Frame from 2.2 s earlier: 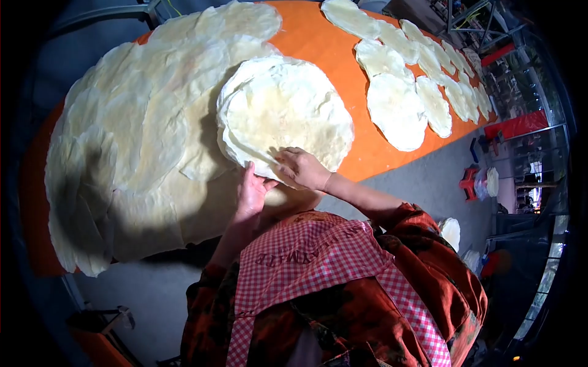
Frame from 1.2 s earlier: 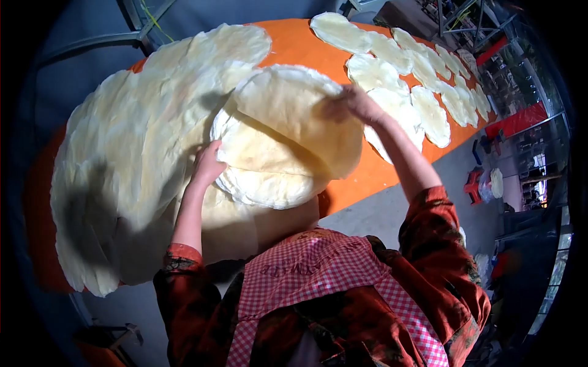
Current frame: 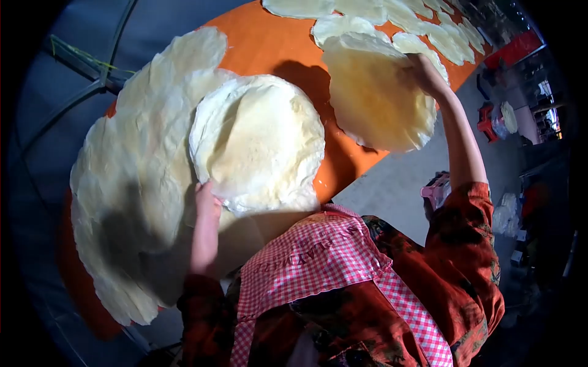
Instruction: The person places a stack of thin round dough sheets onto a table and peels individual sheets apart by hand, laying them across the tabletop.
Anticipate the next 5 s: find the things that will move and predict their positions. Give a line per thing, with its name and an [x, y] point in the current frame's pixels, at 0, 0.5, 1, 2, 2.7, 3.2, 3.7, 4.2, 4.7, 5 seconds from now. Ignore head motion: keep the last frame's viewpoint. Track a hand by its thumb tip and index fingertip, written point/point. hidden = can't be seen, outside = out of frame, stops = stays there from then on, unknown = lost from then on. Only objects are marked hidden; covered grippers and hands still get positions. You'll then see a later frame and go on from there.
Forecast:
stack of thin round dough sheets: [379, 94] [271, 36] [225, 71] [147, 17] [231, 159] [232, 153] [201, 112] [239, 127] [244, 138] [243, 141]
left hand: [210, 178]/[207, 174] [252, 193]/[246, 190] [223, 212]/[226, 203] [163, 162]/[171, 143] [235, 211]/[233, 204] [228, 211]/[230, 204] [228, 209]/[226, 205] [232, 195]/[222, 191] [244, 193]/[243, 189] [244, 193]/[244, 187]
right hand: [400, 71]/[400, 68] [324, 8]/[324, 6] [223, 37]/[204, 33] outside [259, 188]/[252, 183] [260, 195]/[254, 181] [249, 130]/[237, 129] [276, 154]/[261, 152] [279, 165]/[268, 161] [278, 183]/[265, 167]

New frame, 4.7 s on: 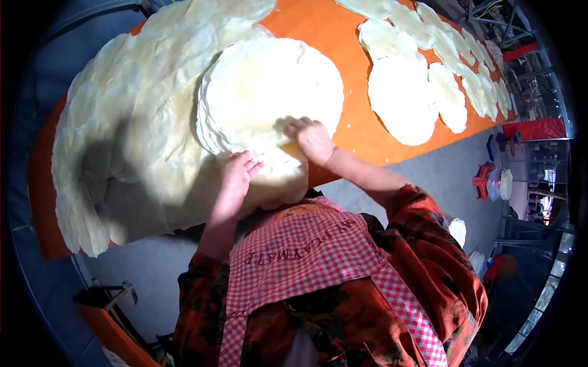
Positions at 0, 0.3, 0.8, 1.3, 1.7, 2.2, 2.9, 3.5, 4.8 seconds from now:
stack of thin round dough sheets: [273, 95] [270, 98] [265, 98] [276, 14] [268, 84] [267, 97] [264, 101] [265, 73] [265, 66]
left hand: [248, 153]/[248, 149] [248, 153]/[251, 147] [250, 152]/[255, 144] [257, 147]/[247, 138] [243, 162]/[233, 161] [254, 161]/[248, 156] [261, 163]/[247, 148] [264, 162]/[251, 145] [260, 145]/[259, 150]
right hand: [298, 136]/[289, 128] [289, 155]/[282, 134] [282, 161]/[277, 134] outside [300, 114]/[288, 111] [290, 143]/[281, 138] [279, 151]/[276, 136] [285, 66]/[290, 59] [291, 48]/[292, 48]

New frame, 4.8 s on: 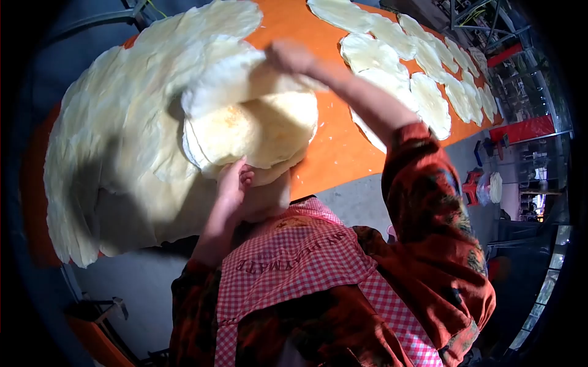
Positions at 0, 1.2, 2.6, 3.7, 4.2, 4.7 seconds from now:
stack of thin round dough sheets: [246, 81] [265, 109] [264, 114] [256, 86] [276, 127] [272, 126]
left hand: [243, 157]/[242, 163] [260, 166]/[262, 159] [269, 171]/[269, 166] [226, 170]/[250, 147] [245, 176]/[243, 165] [251, 182]/[244, 174]
right hand: [270, 63]/[271, 63] [302, 139]/[289, 129] [301, 123]/[287, 118] [297, 89]/[282, 85] [322, 104]/[316, 93] [320, 113]/[313, 89]

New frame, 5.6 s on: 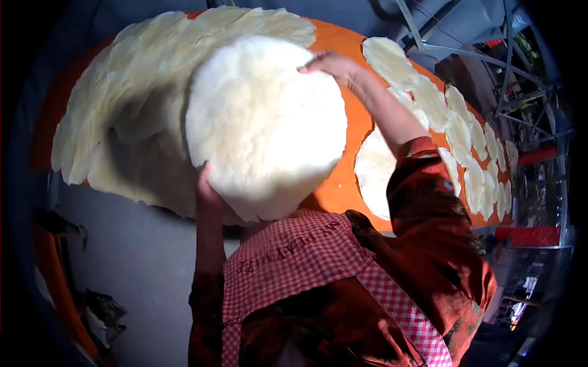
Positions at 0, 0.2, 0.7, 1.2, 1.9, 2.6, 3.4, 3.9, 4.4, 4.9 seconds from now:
stack of thin round dough sheets: [266, 127] [267, 143] [281, 140] [281, 148] [275, 145] [280, 147] [277, 143] [287, 139] [343, 144] [377, 187]
flat round dough sheet: [379, 172] [379, 172] [379, 172] [379, 172] [379, 172] [379, 172] [430, 111] [357, 80] stops
left hand: [207, 162]/[223, 153] [223, 165]/[230, 161] [237, 166]/[238, 158] [238, 169]/[246, 167] [230, 163]/[234, 158] [228, 159]/[232, 156] [223, 154]/[228, 150] [233, 147]/[234, 143] [273, 157]/[273, 146] [348, 192]/[345, 187]
right hand: [299, 72]/[295, 69] [313, 102]/[307, 105] [328, 124]/[321, 128] [317, 180]/[304, 176] [311, 174]/[317, 163] [328, 182]/[335, 179] [420, 66]/[423, 66] [336, 179]/[311, 183] [389, 148]/[391, 129] [404, 210]/[399, 204]

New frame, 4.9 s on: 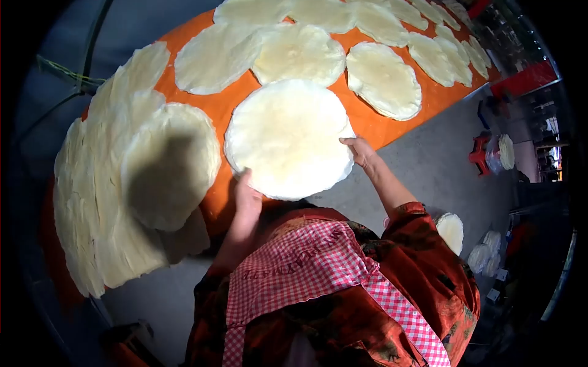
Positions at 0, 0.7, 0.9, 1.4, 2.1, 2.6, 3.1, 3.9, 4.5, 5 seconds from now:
stack of thin round dough sheets: [289, 139] [292, 85] [290, 98] [284, 136] [273, 135] [258, 139] [272, 131] [273, 139] [281, 135] [292, 132]
left hand: [253, 170]/[255, 164] [227, 99]/[216, 83] [247, 143]/[238, 127] [241, 162]/[243, 158] [239, 161]/[240, 156] [236, 156]/[242, 153] [233, 157]/[241, 154] [248, 169]/[242, 155] [233, 161]/[243, 156] [245, 151]/[246, 147]
right hand: [341, 140]/[337, 135] [366, 80]/[363, 64] [355, 108]/[353, 94] [342, 121]/[349, 122] [245, 174]/[250, 152] [265, 120]/[256, 114] [237, 172]/[237, 156] [288, 92]/[283, 90] [254, 172]/[253, 160] [340, 162]/[329, 163]

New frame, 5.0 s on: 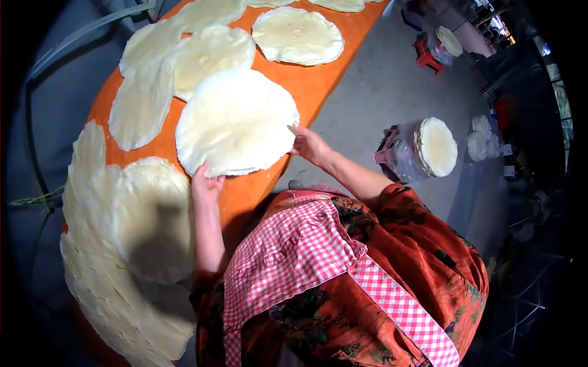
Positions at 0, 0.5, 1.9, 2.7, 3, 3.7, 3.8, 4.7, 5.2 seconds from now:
stack of thin round dough sheets: [237, 122] [244, 124] [120, 232] stops
pile of ragged round dough sheets: [156, 218] [156, 218] [130, 225] [131, 226] [134, 225] [132, 225] [131, 225] [88, 228] [143, 259]
left hand: [208, 164]/[208, 160] [203, 175]/[206, 171] [140, 289]/[142, 274] [128, 294]/[131, 278] [130, 292]/[132, 278] [142, 288]/[146, 273] [143, 287]/[145, 274] [118, 297]/[123, 281] [132, 299]/[132, 276]
right hand: [295, 124]/[287, 130] [279, 96]/[276, 104] [145, 262]/[141, 260] [129, 295]/[124, 279] [137, 286]/[132, 278] [156, 282]/[141, 278] [156, 281]/[142, 277] [59, 243]/[62, 235] [129, 293]/[113, 282]

